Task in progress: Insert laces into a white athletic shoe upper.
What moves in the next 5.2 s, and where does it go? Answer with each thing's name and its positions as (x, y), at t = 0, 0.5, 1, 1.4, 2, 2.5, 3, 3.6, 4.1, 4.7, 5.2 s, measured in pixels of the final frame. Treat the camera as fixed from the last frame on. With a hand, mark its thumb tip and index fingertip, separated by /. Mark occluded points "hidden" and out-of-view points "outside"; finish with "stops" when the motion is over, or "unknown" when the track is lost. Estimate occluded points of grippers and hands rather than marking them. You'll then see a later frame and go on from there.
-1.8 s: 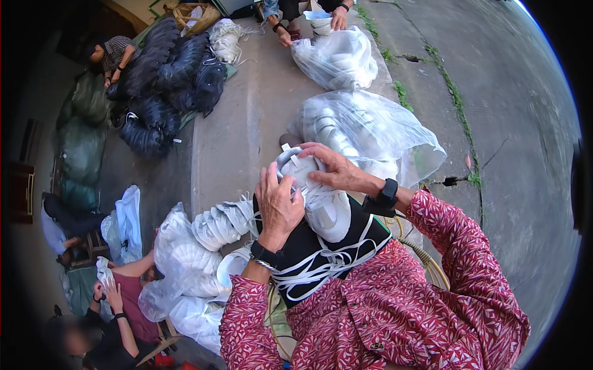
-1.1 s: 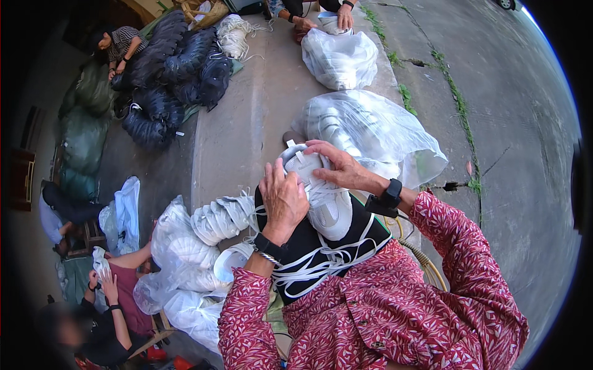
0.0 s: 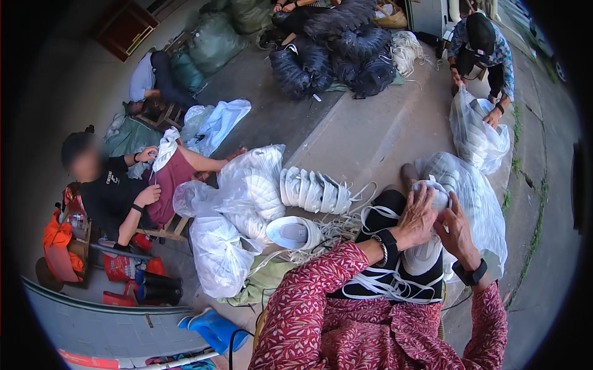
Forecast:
left hand: (428, 225)/(429, 212) (427, 217)/(427, 208) (425, 215)/(424, 211) (424, 215)/(423, 211) (403, 220)/(401, 215) (310, 194)/(305, 192) (406, 213)/(410, 207) (411, 217)/(411, 213) (412, 229)/(411, 224) (419, 221)/(424, 217) (413, 219)/(409, 217)
right hand: (438, 226)/(443, 222) (438, 219)/(443, 213) (436, 220)/(440, 215) (435, 217)/(439, 212) (464, 208)/(460, 211) (564, 242)/(564, 242) (473, 224)/(470, 222) (427, 228)/(428, 224) (425, 227)/(425, 228) (432, 229)/(429, 224) (438, 228)/(438, 217)

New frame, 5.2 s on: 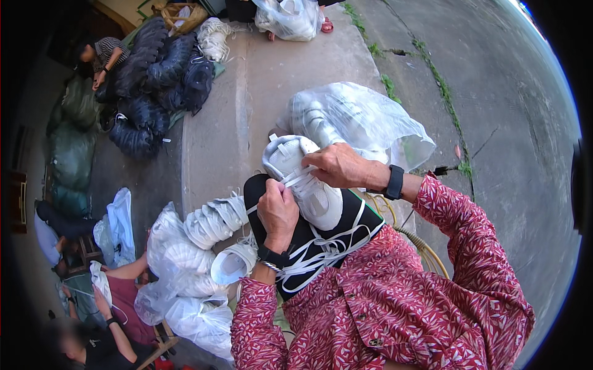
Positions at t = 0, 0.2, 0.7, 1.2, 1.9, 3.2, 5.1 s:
left hand: (288, 188)/(283, 189) (285, 186)/(282, 190) (287, 188)/(285, 191) (265, 190)/(270, 201) (266, 194)/(279, 189) (217, 202)/(220, 201) (278, 185)/(275, 177)
right hand: (317, 175)/(308, 167) (315, 172)/(309, 164) (330, 148)/(333, 145) (317, 155)/(303, 144) (363, 129)/(351, 112) (320, 162)/(317, 164) (316, 162)/(322, 158)

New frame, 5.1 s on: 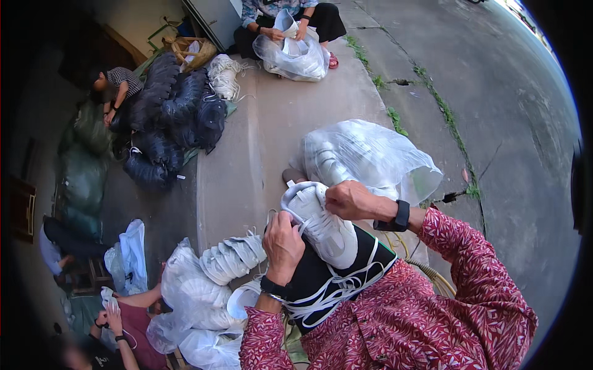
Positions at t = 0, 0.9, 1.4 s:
left hand: (296, 226)/(293, 219) (298, 230)/(293, 217) (359, 232)/(357, 229)
right hand: (331, 203)/(336, 200) (328, 188)/(328, 185) (324, 208)/(318, 202)

